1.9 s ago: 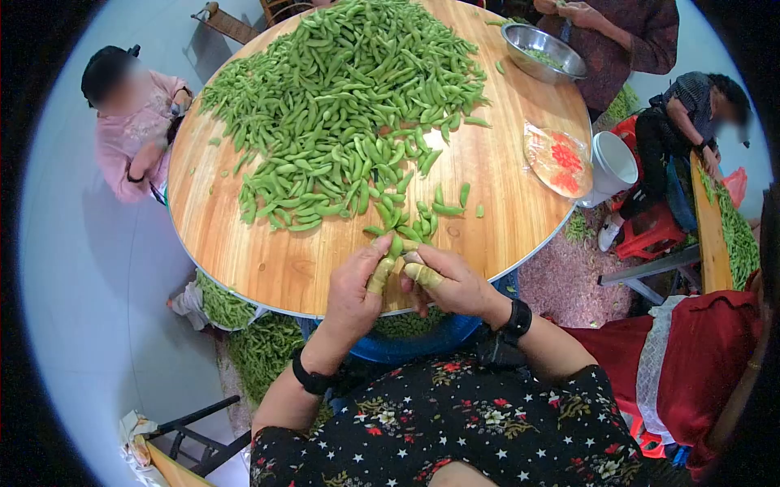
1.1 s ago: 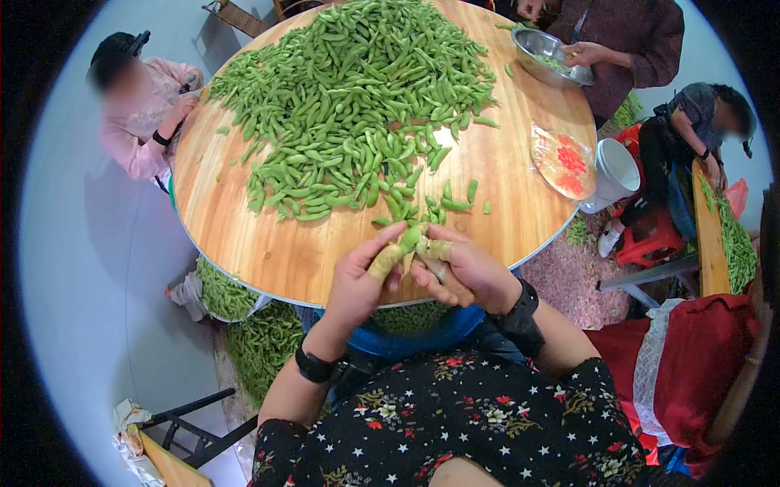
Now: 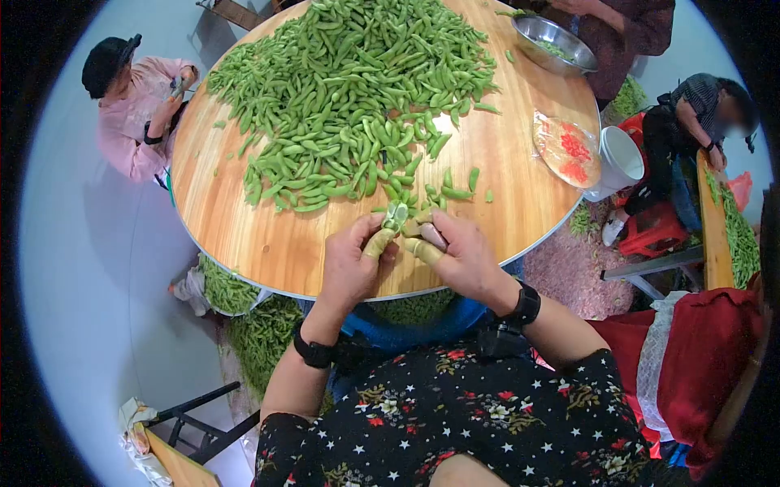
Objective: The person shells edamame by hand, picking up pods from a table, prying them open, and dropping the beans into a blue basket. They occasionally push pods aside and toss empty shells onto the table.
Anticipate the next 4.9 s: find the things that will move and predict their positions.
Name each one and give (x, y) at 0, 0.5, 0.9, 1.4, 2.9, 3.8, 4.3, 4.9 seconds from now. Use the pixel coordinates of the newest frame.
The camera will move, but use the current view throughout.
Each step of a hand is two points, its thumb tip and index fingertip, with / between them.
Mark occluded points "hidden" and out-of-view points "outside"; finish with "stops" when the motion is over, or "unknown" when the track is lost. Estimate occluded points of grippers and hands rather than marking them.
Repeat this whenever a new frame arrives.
small shelling knife: (433, 236) (419, 233) (413, 278) hidden (391, 250) (421, 239) (413, 229) (440, 214)
green edamame pod: (396, 219) (403, 234) (342, 274) hidden hidden hidden hidden hidden
green edamame pod: hidden hidden hidden hidden (373, 245) (403, 229) (406, 239) (403, 228)
left hand: (388, 234)/(392, 223) (395, 251)/(398, 223) (333, 293)/(335, 270) (392, 279)/(404, 248) (365, 270)/(369, 233) (393, 249)/(393, 231) (402, 251)/(406, 235) (390, 233)/(391, 227)
right hand: (412, 245)/(417, 232) (412, 239)/(413, 225) (418, 282)/(417, 271) (470, 192)/(472, 181) (383, 256)/(372, 248) (412, 240)/(407, 242) (410, 243)/(420, 228) (427, 222)/(430, 217)

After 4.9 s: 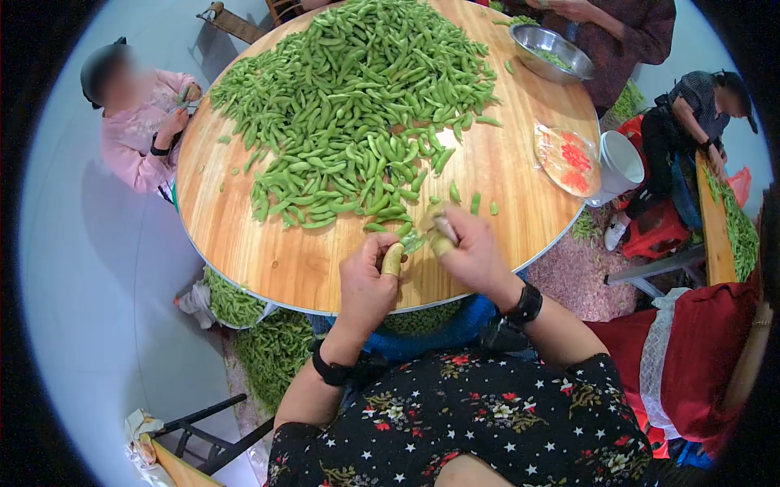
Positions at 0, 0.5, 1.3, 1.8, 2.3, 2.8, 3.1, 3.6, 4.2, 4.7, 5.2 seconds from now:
small shelling knife: (446, 229) (434, 255) (439, 246) (439, 244) (451, 275) (439, 283) (440, 238) (439, 232) (444, 249) (473, 224) (479, 221)
green edamame pod: (411, 243) (382, 291) (351, 298) (333, 302) stops
green edamame pod: hidden hidden (414, 221) (420, 230) (420, 249) (416, 246) (410, 244) (416, 243) (412, 246) (404, 228) hidden
left hand: (398, 249)/(399, 242) (373, 288)/(374, 281) (406, 241)/(405, 220) (409, 249)/(417, 214) (407, 257)/(423, 233) (405, 257)/(408, 238) (399, 248)/(406, 233) (406, 247)/(411, 232) (415, 241)/(419, 232) (411, 240)/(419, 213) (408, 249)/(409, 235)
right hand: (434, 237)/(436, 232) (417, 276)/(421, 274) (437, 245)/(425, 245) (433, 243)/(423, 248) (436, 249)/(420, 249) (422, 255)/(415, 261) (421, 245)/(430, 232) (419, 245)/(425, 232) (431, 251)/(433, 244) (450, 220)/(448, 217) (456, 217)/(456, 212)

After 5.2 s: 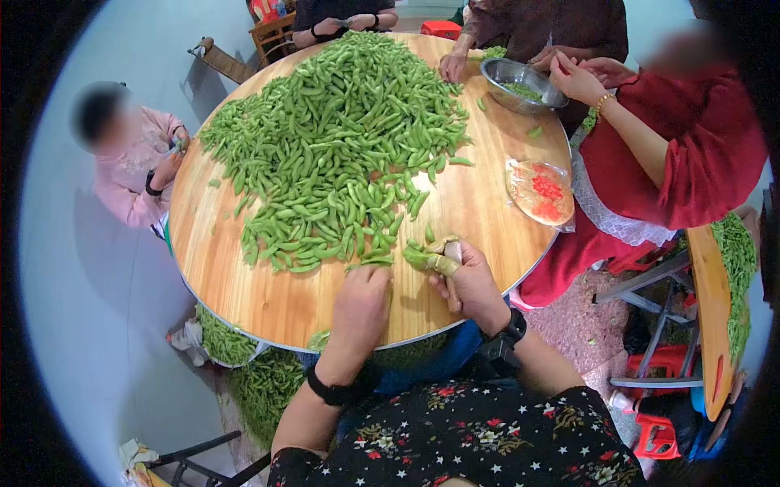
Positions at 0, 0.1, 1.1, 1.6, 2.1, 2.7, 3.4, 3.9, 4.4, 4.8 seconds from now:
small shelling knife: (452, 259) (455, 259) (433, 297) (429, 303) (412, 335) (422, 293) hidden hidden (399, 257) (404, 275)
green edamame pod: hidden hidden (401, 322) (410, 340) (390, 357) hidden hidden hidden hidden hidden
handful of green edamame pods: hidden hidden hidden (340, 218) (340, 218) (343, 214) (333, 221) (375, 227) (354, 244) (354, 244)
green edamame pod: hidden hidden hidden hidden hidden hidden hidden hidden (381, 245) (393, 261)
left hand: (388, 289)/(388, 277) (387, 305)/(393, 293) (400, 329)/(402, 314) (403, 341)/(394, 337) (391, 365)/(388, 360) (340, 220)/(358, 206) (313, 224)/(328, 204) (370, 234)/(375, 225) (369, 264)/(378, 235) (369, 294)/(388, 248)
right hand: (430, 258)/(430, 253) (433, 254)/(433, 249) (412, 312)/(410, 312) (408, 315)/(415, 314) (407, 354)/(406, 344) (413, 304)/(405, 294) (549, 206)/(537, 185) (484, 209)/(475, 210) (395, 264)/(382, 254) (399, 278)/(391, 274)

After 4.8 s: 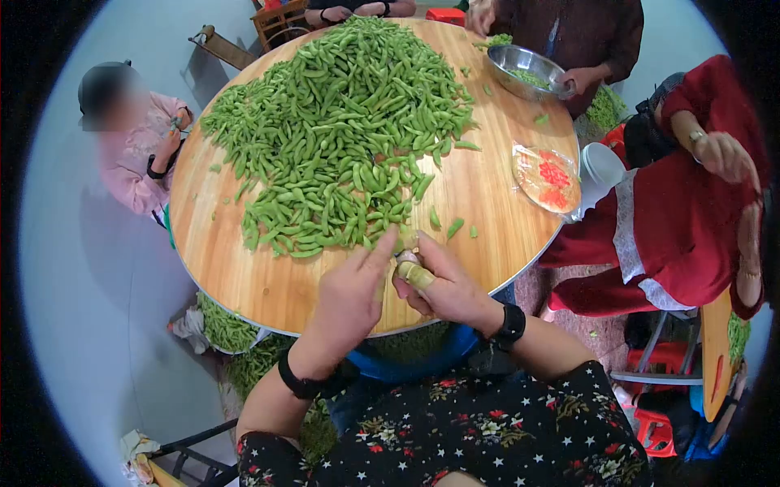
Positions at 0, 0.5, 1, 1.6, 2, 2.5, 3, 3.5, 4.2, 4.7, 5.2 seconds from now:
small shelling knife: (408, 259) (429, 300) (427, 267) (422, 276) (434, 267) (435, 272) (432, 277) (451, 260) (440, 275) (433, 281) (439, 280)
green edamame pod: (397, 245) (399, 276) (404, 266) (401, 276) (410, 289) (409, 292) (404, 301) (401, 286) (405, 292) (401, 303) (407, 299)
left hand: (372, 278)/(392, 231) (392, 289)/(392, 264) (392, 283)/(393, 266) (393, 287)/(394, 274) (405, 302)/(405, 291) (405, 310)/(405, 293) (395, 307)/(396, 295) (400, 290)/(397, 278) (400, 301)/(403, 286) (403, 307)/(404, 298) (406, 307)/(403, 298)
right hand: (403, 262)/(395, 258) (410, 274)/(395, 275) (413, 272)/(424, 266) (410, 280)/(420, 274) (417, 281)/(417, 283) (414, 294)/(417, 294) (414, 296)/(419, 297) (428, 273)/(431, 270) (418, 287)/(432, 281) (414, 298)/(410, 293) (415, 294)/(419, 287)

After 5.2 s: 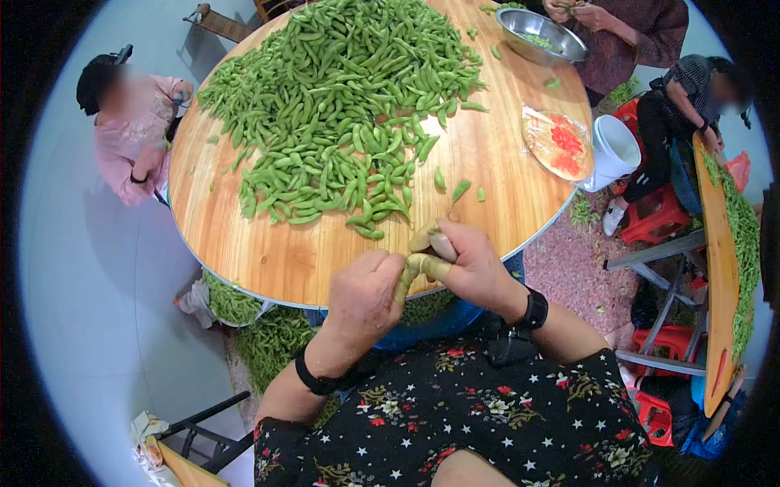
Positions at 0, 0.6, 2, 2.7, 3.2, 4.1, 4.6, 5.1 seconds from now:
small shelling knife: (442, 246) hidden (450, 288) (431, 256) (429, 246) (427, 229) (423, 234) (442, 275)
green edamame pod: hidden hidden (413, 286) (413, 267) hidden hidden hidden hidden
green edamame pod: hidden hidden hidden hidden hidden (414, 217) (405, 221) (406, 246)
left hand: (407, 274)/(403, 265) (309, 331)/(310, 308) (387, 297)/(399, 285) (405, 277)/(400, 274) (337, 323)/(317, 310) (406, 225)/(402, 209) (391, 238)/(399, 210) (396, 257)/(406, 232)
right hand: (416, 260)/(420, 252) (414, 318)/(412, 311) (425, 281)/(424, 289) (414, 272)/(413, 269) (415, 319)/(412, 311) (420, 232)/(407, 229) (419, 238)/(406, 232) (420, 245)/(406, 247)

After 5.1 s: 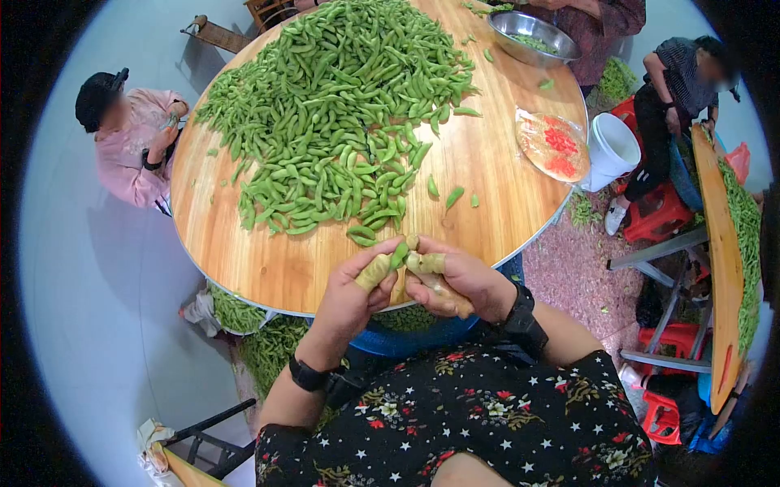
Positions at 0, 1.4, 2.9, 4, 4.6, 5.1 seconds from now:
small shelling knife: (434, 282) (413, 236) (404, 252) (430, 301) (423, 295) (414, 240)
green edamame pod: hidden hidden (388, 244) (392, 274) (390, 257) (391, 243)
left hand: (389, 265)/(399, 241) (376, 266)/(382, 250) (375, 268)/(384, 228) (383, 289)/(395, 257) (386, 272)/(386, 255) (380, 262)/(383, 243)
right hand: (411, 254)/(398, 256) (415, 251)/(415, 241) (399, 257)/(396, 263) (402, 274)/(390, 280) (397, 262)/(391, 269) (392, 251)/(393, 238)

